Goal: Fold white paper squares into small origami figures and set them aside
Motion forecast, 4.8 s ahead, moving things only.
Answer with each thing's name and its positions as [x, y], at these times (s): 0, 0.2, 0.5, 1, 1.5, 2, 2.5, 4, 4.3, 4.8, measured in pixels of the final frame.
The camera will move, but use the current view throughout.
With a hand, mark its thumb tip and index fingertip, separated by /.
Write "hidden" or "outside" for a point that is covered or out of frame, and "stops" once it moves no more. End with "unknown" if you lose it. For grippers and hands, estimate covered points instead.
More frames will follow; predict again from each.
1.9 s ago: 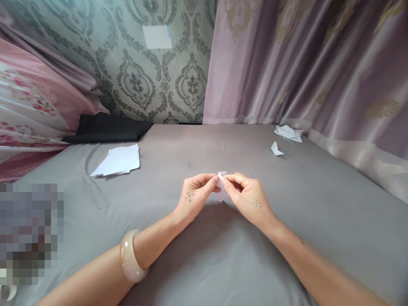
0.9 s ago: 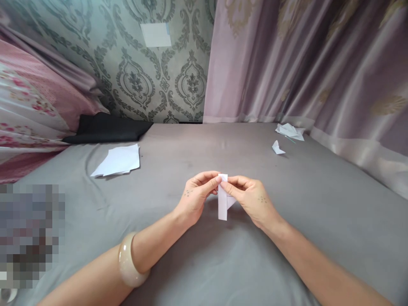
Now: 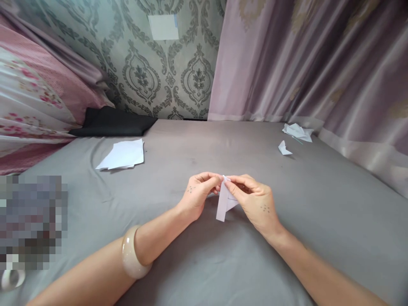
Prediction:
white folded origami paper: [226, 199] [225, 201] [225, 202] [223, 207] [224, 208] [229, 200] [232, 205] [231, 177] [235, 180] [232, 184]
left hand: [223, 180]/[222, 184] [222, 182]/[222, 184] [223, 180]/[224, 185] [223, 180]/[223, 185] [225, 182]/[222, 178] [224, 182]/[228, 175] [229, 180]/[223, 190] [230, 182]/[232, 182] [236, 187]/[237, 188] [228, 177]/[228, 178]
right hand: [228, 183]/[225, 181] [229, 185]/[223, 182] [231, 186]/[222, 183] [230, 195]/[219, 190] [229, 198]/[220, 196] [234, 180]/[226, 186] [229, 185]/[224, 187] [238, 181]/[240, 192] [238, 181]/[237, 178] [235, 183]/[236, 176]

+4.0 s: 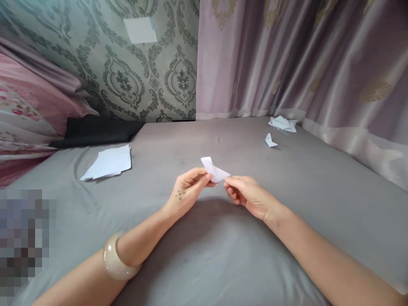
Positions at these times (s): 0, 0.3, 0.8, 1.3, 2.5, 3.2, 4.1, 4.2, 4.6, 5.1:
white folded origami paper: [215, 173] [219, 175] [217, 179] [218, 183] [217, 187] [216, 177] [216, 175] [217, 177] [219, 179] [215, 188]
right hand: [224, 176]/[226, 187] [221, 176]/[222, 173] [219, 178]/[221, 171] [223, 179]/[217, 175] [223, 178]/[215, 177] [220, 182]/[213, 180] [220, 181]/[215, 178] [220, 182]/[215, 179] [223, 178]/[221, 181] [218, 178]/[217, 183]

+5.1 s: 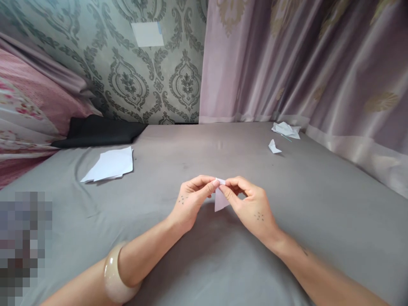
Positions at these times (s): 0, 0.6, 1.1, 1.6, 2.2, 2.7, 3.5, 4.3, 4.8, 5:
white folded origami paper: [221, 196] [219, 200] [221, 199] [222, 201] [221, 207] [218, 210] [223, 197] [223, 198] [209, 185] [213, 186]
left hand: [219, 183]/[220, 185] [214, 182]/[215, 186] [219, 183]/[218, 183] [220, 184]/[215, 185] [216, 186]/[214, 191] [218, 185]/[211, 195] [211, 176]/[214, 190] [223, 194]/[224, 193] [209, 190]/[210, 187] [206, 191]/[210, 189]
right hand: [223, 186]/[222, 191] [223, 192]/[213, 184] [224, 189]/[215, 180] [221, 186]/[217, 184] [218, 187]/[217, 193] [215, 189]/[215, 197] [223, 182]/[221, 189] [226, 184]/[225, 193] [214, 200]/[219, 179] [217, 197]/[218, 195]

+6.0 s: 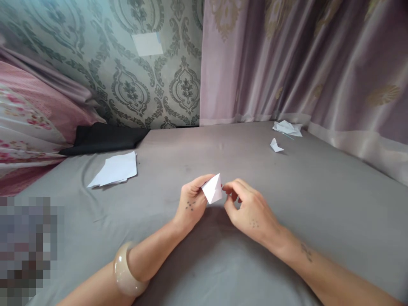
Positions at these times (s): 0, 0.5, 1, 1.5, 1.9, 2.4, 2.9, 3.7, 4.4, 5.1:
white folded origami paper: [214, 189] [219, 199] [225, 200] [226, 202] [221, 197] [220, 200] [222, 202] [227, 193] [225, 194] [218, 198]
left hand: [215, 189]/[219, 181] [225, 193]/[225, 192] [227, 201]/[234, 194] [227, 190]/[230, 193] [223, 185]/[225, 189] [222, 186]/[222, 192] [226, 186]/[223, 195] [223, 188]/[219, 194] [221, 183]/[218, 194] [221, 181]/[217, 191]
right hand: [231, 194]/[225, 193] [227, 184]/[221, 186] [230, 186]/[230, 192] [229, 184]/[225, 187] [223, 191]/[218, 191] [224, 192]/[223, 199] [216, 205]/[218, 206] [221, 196]/[222, 198] [221, 203]/[224, 203] [221, 189]/[220, 200]

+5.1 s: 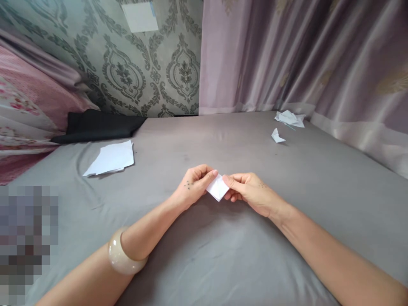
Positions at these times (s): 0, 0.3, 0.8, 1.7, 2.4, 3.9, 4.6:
left hand: [221, 171]/[217, 181] [217, 172]/[216, 171] [210, 175]/[214, 175] [212, 186]/[214, 188] [207, 177]/[209, 183] [204, 182]/[215, 186] [198, 184]/[212, 180]
right hand: [221, 179]/[219, 189] [224, 175]/[222, 183] [223, 176]/[222, 180] [223, 190]/[219, 188] [227, 179]/[227, 187] [222, 186]/[214, 183] [221, 181]/[216, 188]

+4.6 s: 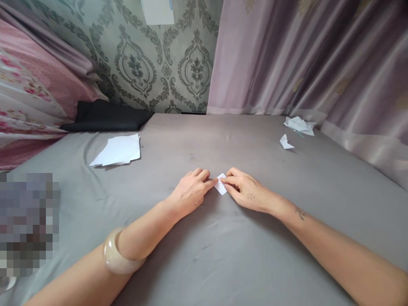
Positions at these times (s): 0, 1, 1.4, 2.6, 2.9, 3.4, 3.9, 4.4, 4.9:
left hand: [203, 184]/[216, 181] [201, 179]/[212, 184] [205, 172]/[211, 172] [216, 180]/[211, 184] [214, 183]/[212, 186] [209, 178]/[208, 182] [210, 178]/[206, 183] [209, 178]/[206, 183] [207, 177]/[210, 177]
right hand: [227, 183]/[221, 190] [229, 184]/[228, 185] [228, 181]/[228, 181] [229, 179]/[228, 186] [225, 184]/[223, 187] [224, 179]/[222, 184] [223, 178]/[225, 186] [223, 179]/[227, 187] [223, 179]/[229, 186]

